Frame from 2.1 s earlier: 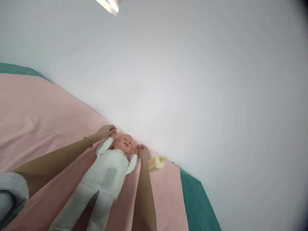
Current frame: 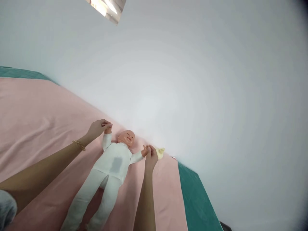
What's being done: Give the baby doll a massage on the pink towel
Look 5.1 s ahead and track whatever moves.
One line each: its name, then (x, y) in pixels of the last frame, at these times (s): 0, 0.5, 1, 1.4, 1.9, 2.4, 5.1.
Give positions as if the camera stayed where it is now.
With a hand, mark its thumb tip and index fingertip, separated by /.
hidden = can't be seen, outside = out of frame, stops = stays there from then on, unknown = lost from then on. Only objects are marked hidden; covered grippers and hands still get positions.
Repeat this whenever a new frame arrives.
left hand: (111, 124)/(110, 125) (121, 128)/(113, 131) (114, 127)/(114, 127) (89, 144)/(90, 137) unknown
right hand: (150, 146)/(148, 146) (143, 135)/(146, 135) (144, 142)/(146, 141) (142, 171)/(146, 166) (131, 189)/(134, 184) (144, 180)/(149, 176) unknown

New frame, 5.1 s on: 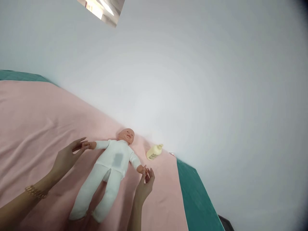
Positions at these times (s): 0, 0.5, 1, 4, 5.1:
left hand: (86, 146)/(85, 139) (117, 122)/(116, 126) stops

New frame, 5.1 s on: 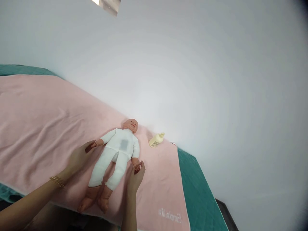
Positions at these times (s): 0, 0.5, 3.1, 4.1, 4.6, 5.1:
right hand: (135, 167)/(141, 162) (139, 161)/(144, 159) (146, 160)/(145, 160) (145, 160)/(145, 160) (147, 161)/(146, 160) (144, 161)/(145, 161)

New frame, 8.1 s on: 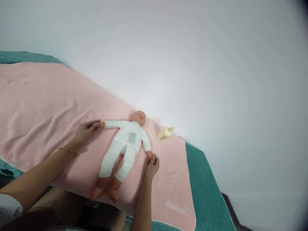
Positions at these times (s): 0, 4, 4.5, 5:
left hand: (98, 123)/(100, 121) (91, 191)/(95, 182) unknown
right hand: (154, 155)/(152, 155) (154, 155)/(152, 155) (152, 155)/(153, 154) (156, 148)/(160, 146)

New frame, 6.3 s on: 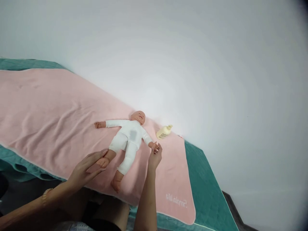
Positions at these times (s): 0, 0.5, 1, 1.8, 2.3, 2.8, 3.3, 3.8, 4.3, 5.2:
right hand: (154, 147)/(157, 144) (154, 153)/(155, 153) (156, 151)/(159, 149) (138, 143)/(135, 137) (146, 142)/(148, 138) (157, 152)/(159, 150) (155, 153)/(157, 152) (150, 141)/(152, 138) (134, 141)/(133, 138) (157, 149)/(159, 146)

